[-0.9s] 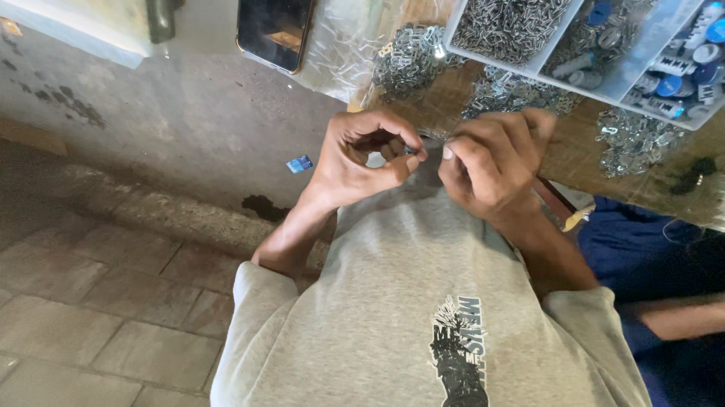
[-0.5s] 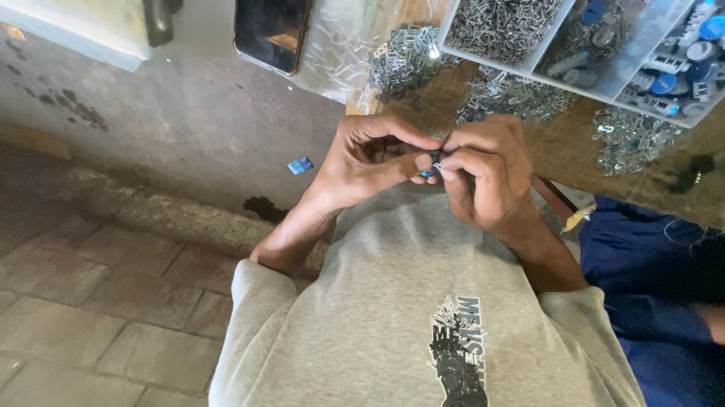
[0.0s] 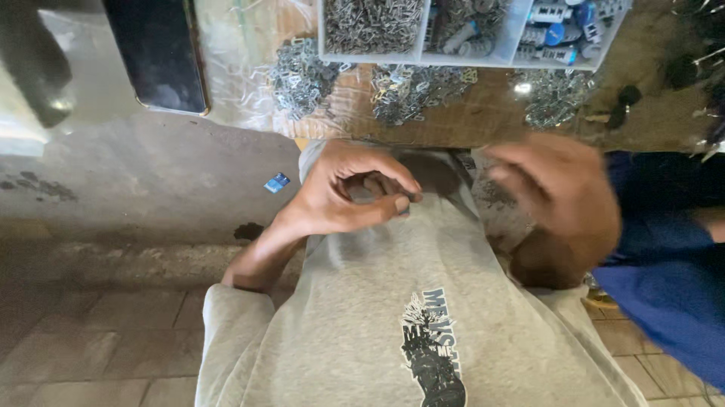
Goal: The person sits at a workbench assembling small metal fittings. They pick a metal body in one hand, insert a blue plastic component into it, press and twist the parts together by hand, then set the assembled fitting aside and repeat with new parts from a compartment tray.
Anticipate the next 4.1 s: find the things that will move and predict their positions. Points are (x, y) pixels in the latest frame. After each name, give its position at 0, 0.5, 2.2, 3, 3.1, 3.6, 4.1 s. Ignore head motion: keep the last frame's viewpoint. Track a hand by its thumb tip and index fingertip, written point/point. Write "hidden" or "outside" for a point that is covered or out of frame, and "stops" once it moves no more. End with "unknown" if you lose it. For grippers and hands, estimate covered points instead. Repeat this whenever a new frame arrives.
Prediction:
metal lock cylinder with blue cap: (412, 198) (399, 168) hidden hidden hidden hidden hidden
metal lock cylinder with blue cap: hidden hidden hidden hidden hidden outside (373, 19)
left hand: (403, 200)/(412, 184) (405, 183)/(398, 161) (178, 37)/outside unknown
right hand: (498, 175)/(503, 156) (609, 146)/(614, 138) unknown

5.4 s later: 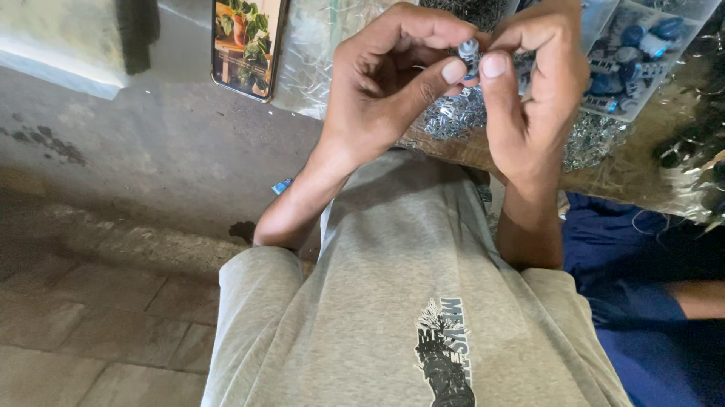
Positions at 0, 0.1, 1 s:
right hand: (493, 49)/(503, 54) (493, 51)/(501, 53) (468, 66)/(484, 68)

